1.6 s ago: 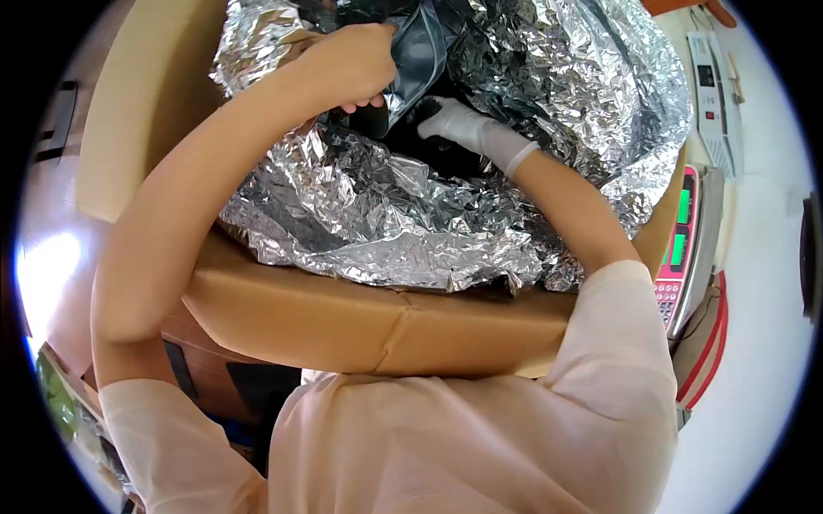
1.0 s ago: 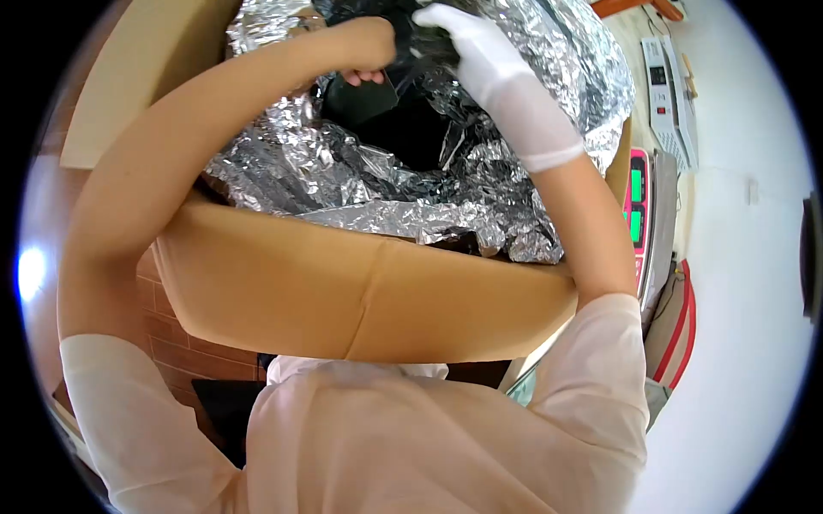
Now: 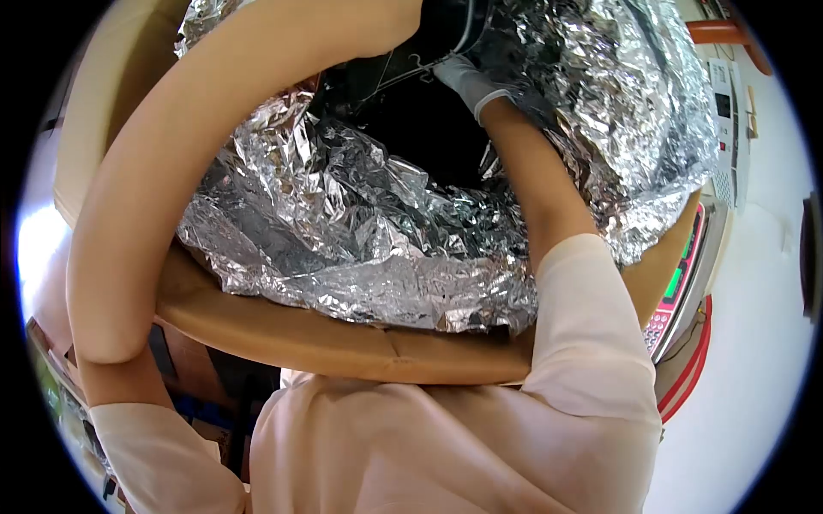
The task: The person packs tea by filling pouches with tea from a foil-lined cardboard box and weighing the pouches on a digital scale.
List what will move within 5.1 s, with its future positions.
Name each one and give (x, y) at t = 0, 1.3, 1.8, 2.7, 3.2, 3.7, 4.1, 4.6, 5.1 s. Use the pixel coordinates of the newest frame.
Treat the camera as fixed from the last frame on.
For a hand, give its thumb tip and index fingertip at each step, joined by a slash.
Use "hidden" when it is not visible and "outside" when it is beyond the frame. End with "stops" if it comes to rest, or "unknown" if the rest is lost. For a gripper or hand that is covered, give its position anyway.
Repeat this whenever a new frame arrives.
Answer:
dark zip pouch: (409, 49) (371, 70) (370, 62) (364, 92) (403, 62) (398, 73) (399, 84) (406, 84) (408, 87)
crinkled silver foil liner: (450, 167) (443, 183) (455, 173) (445, 186) (461, 179) (461, 179) (461, 179) (461, 179) (471, 171)
left hand: (389, 0)/outside (375, 29)/(368, 30) (350, 21)/(352, 15) (367, 46)/(364, 41) (373, 20)/(381, 0) (384, 61)/(375, 54) (412, 59)/(403, 69) (420, 57)/(398, 80) (385, 74)/(375, 84)
right hand: (428, 64)/(430, 56) (475, 44)/(481, 42) (473, 195)/(482, 188) (489, 185)/(494, 167) (437, 164)/(416, 104) (428, 144)/(424, 118) (488, 118)/(476, 87) (471, 58)/(487, 34) (498, 82)/(498, 80)

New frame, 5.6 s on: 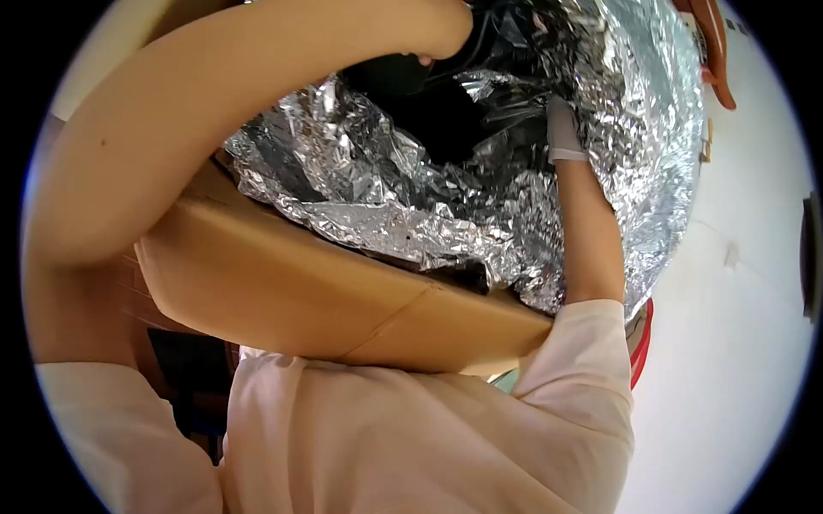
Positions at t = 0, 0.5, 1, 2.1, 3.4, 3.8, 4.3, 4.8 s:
dark zip pouch: (431, 62) (421, 60) (448, 51) (426, 46) (476, 43) (486, 28) (499, 21) (457, 33)
crinkled silver foil liner: (476, 154) (467, 156) (448, 158) (475, 143) stops
left hand: (419, 48)/(416, 41) (406, 57)/(406, 37) (431, 36)/(419, 25) (431, 16)/(430, 13) (474, 12)/(462, 9) outside outside (445, 26)/(439, 32)
right hand: (525, 60)/(538, 58) (455, 123)/(472, 106) (379, 170)/(370, 154) (444, 113)/(465, 88) (430, 124)/(468, 89) (400, 89)/(440, 55) (380, 120)/(384, 89) (484, 82)/(483, 72)

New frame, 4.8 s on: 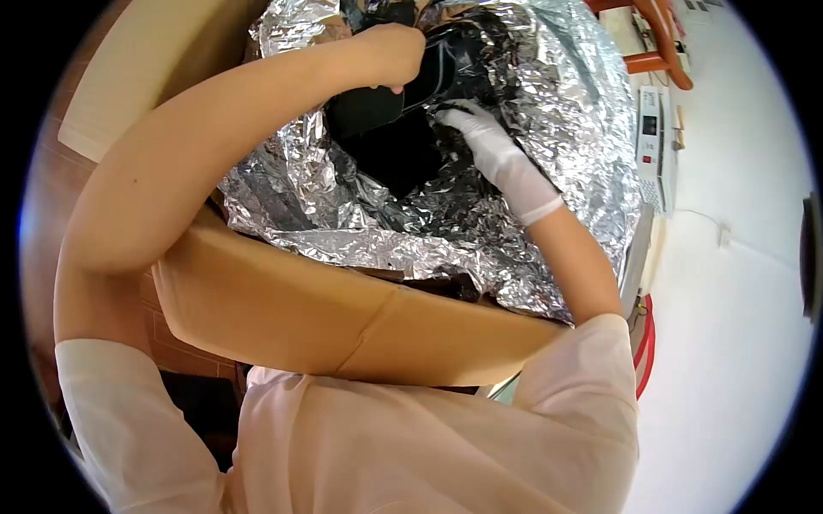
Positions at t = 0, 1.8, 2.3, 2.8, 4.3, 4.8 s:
crinkled silver foil liner: (440, 161) hidden hidden (410, 192) (410, 192) (433, 153)

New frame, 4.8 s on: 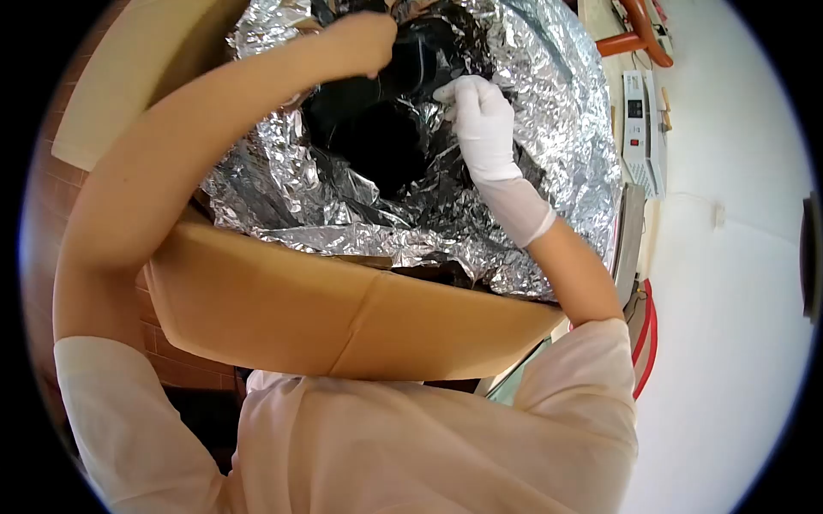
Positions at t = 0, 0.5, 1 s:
dark zip pouch: (383, 77) (384, 59) (373, 76)
crinkled silver foil liner: (418, 148) (407, 182) (413, 184)
left hand: (373, 58)/(366, 58) (375, 42)/(365, 36) (372, 55)/(360, 51)
right hand: (456, 87)/(436, 93) (409, 205)/(426, 197) (410, 198)/(427, 185)

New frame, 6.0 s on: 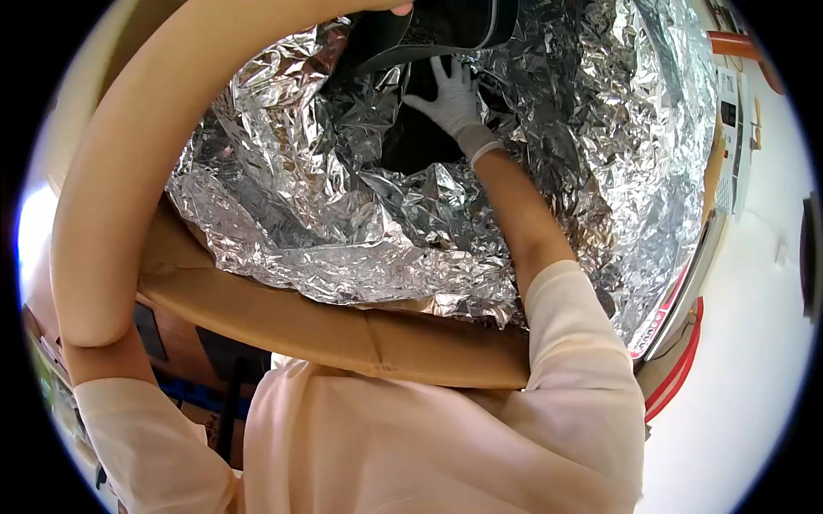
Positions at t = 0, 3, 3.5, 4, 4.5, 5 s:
dark zip pouch: (431, 26) hidden hidden (424, 31) (419, 31) (423, 62)

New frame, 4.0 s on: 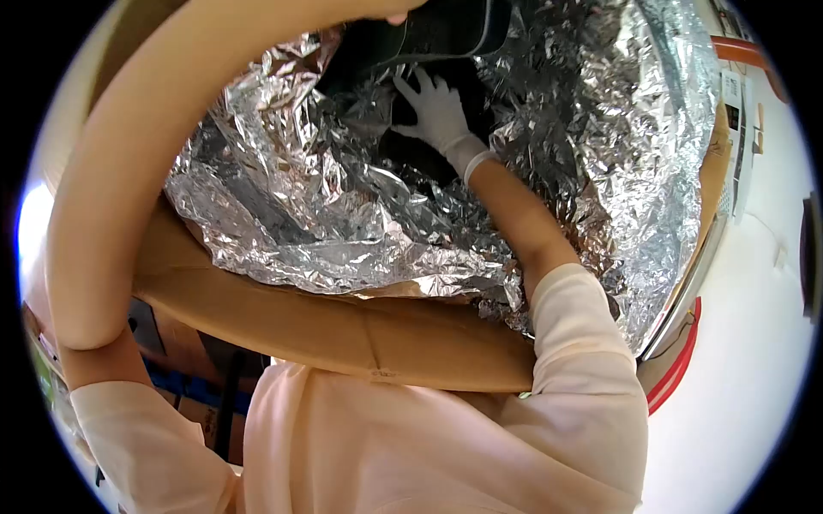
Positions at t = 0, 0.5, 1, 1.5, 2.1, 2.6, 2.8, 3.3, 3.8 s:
dark zip pouch: (424, 31) (419, 29) (423, 62) (425, 52) (438, 39) (433, 25) (440, 29) (456, 28) hidden
crinkled silver foil liner: (447, 154) (447, 154) (447, 154) (447, 154) (456, 133) (443, 154) stops
left hand: outside outside (425, 27)/(413, 29) (428, 9)/(402, 23) outside/(401, 0) outside outside outside unknown
right hand: (402, 130)/(400, 79) (434, 107)/(435, 91) (535, 59)/(526, 38) (537, 24)/(491, 10) (481, 90)/(491, 86) (410, 94)/(420, 63) (394, 127)/(410, 79) (383, 127)/(393, 93) unknown

